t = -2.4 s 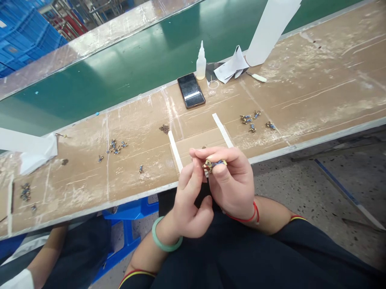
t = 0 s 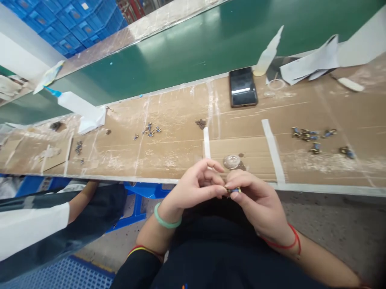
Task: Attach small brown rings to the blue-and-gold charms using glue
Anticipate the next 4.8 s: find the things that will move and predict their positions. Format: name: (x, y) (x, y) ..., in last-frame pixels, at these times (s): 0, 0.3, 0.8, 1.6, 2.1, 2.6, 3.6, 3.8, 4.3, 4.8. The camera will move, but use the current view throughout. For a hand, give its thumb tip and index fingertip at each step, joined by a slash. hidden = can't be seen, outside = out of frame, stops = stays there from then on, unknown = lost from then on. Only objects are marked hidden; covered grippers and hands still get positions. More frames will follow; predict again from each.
blue-and-gold charm: (233, 190) (268, 175) (274, 175) (275, 162) (300, 170) (282, 164) (229, 154) (229, 153) (230, 142) (224, 146)
small brown ring: hidden hidden (197, 122) hidden hidden hidden (215, 176) (216, 176) (226, 167) (237, 172)
left hand: (228, 183)/(220, 171) (191, 127)/(195, 126) (192, 122)/(195, 127) (226, 184)/(227, 194) (255, 208)/(258, 215) (235, 185)/(230, 189) (215, 180)/(216, 179) (214, 179)/(216, 181) (227, 172)/(226, 169) (241, 179)/(237, 170)
right hand: (231, 190)/(226, 191) (256, 178)/(252, 176) (258, 175)/(255, 173) (250, 167)/(242, 162) (266, 169)/(255, 163) (266, 164)/(258, 158) (235, 161)/(232, 161) (238, 161)/(234, 161) (258, 163)/(248, 165) (253, 171)/(248, 169)

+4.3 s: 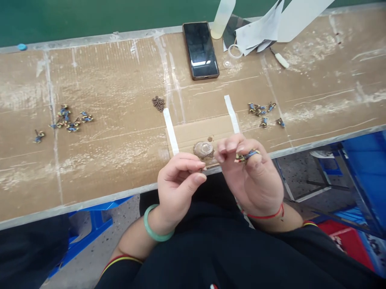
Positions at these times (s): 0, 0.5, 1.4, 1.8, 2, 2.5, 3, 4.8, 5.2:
blue-and-gold charm: (247, 156) (247, 175) (255, 180) (259, 178) (261, 178) (270, 183) (279, 175) hidden hidden
small brown ring: (204, 169) (226, 179) (238, 179) (241, 176) (242, 175) (254, 181) (263, 172) hidden hidden
left hand: (207, 176)/(203, 170) (231, 188)/(227, 178) (239, 183)/(234, 178) (232, 185)/(238, 174) (232, 186)/(241, 173) (234, 192)/(259, 183) (243, 201)/(255, 167) unknown
right hand: (246, 159)/(230, 161) (251, 178)/(242, 175) (247, 184)/(254, 178) (254, 181)/(255, 175) (261, 185)/(251, 175) (276, 189)/(261, 184) (282, 181)/(289, 177) (244, 147)/(243, 148) (235, 164)/(239, 162)

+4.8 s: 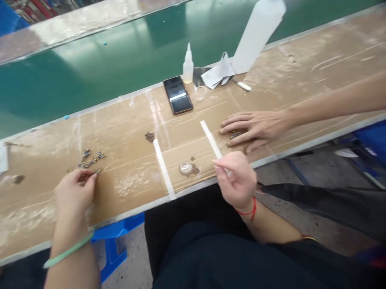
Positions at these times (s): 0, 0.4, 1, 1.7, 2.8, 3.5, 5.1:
blue-and-gold charm: hidden (99, 176) (172, 199) (192, 195) (216, 167) (203, 182) (202, 180)
right hand: (214, 163)/(208, 166) (215, 178)/(211, 177) (174, 200)/(172, 208) (188, 198)/(184, 197) (211, 168)/(209, 166) (198, 183)/(197, 177) (198, 184)/(195, 177)

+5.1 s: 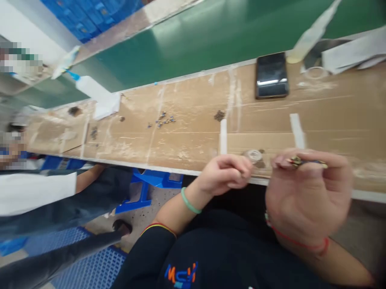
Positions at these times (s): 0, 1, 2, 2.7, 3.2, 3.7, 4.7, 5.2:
blue-and-gold charm: (306, 162) (261, 158) (279, 159) (273, 175) (277, 176) (287, 181) (302, 152) (307, 144)
small brown ring: hidden (233, 173) (247, 168) (259, 175) (264, 173) (272, 176) hidden hidden
left hand: (265, 187)/(238, 181) (239, 178)/(233, 175) (248, 172)/(242, 171) (266, 181)/(253, 181) (260, 178)/(263, 174) (260, 190)/(272, 176) (276, 217)/(273, 154) (148, 128)/(149, 128)
right hand: (306, 163)/(288, 159) (257, 157)/(252, 157) (277, 159)/(265, 162) (267, 177)/(264, 169) (270, 177)/(273, 170) (273, 179)/(279, 170) unknown

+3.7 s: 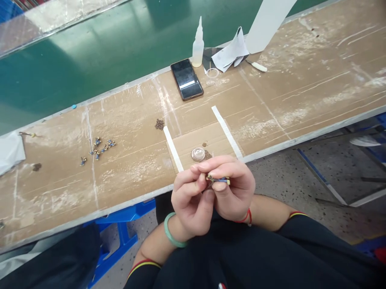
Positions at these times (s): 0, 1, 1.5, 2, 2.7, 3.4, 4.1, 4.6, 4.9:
blue-and-gold charm: (218, 180) (226, 139) (228, 130) stops
blue-and-gold charm: (83, 161) (83, 161) (85, 163) (155, 179) (186, 172) (230, 162) (240, 154) (227, 158) (228, 159)
left hand: (209, 191)/(206, 183) (229, 205)/(206, 154) (85, 165)/(87, 165) (156, 179)/(155, 179) (190, 191)/(193, 196) (150, 131)/(154, 134) (157, 132)/(160, 137) (221, 190)/(219, 194) (227, 189)/(219, 192)

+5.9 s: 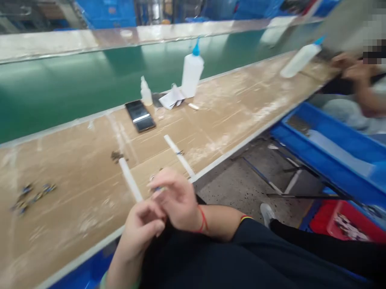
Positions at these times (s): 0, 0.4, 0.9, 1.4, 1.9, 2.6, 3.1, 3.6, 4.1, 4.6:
blue-and-gold charm: (158, 190) (171, 176) (162, 180) (162, 182) (160, 181) (151, 202) (153, 204) (158, 197) (165, 190) (170, 191)
small brown ring: hidden (136, 219) (139, 216) (136, 214) (140, 207) (147, 207) (151, 209) (151, 202) (158, 193) (162, 192)
left hand: (162, 218)/(160, 220) (133, 221)/(140, 221) (142, 216)/(138, 219) (140, 215)/(137, 217) (144, 209)/(140, 210) (150, 215)/(148, 213) (152, 215)/(152, 213) (160, 215)/(152, 206) (168, 223)/(147, 194) (180, 228)/(156, 194)
right hand: (159, 189)/(155, 187) (168, 179)/(166, 175) (160, 179)/(156, 182) (160, 181)/(156, 183) (155, 183)/(154, 184) (144, 207)/(143, 210) (147, 209)/(143, 210) (150, 202)/(148, 202) (160, 195)/(154, 194) (164, 196)/(155, 192)

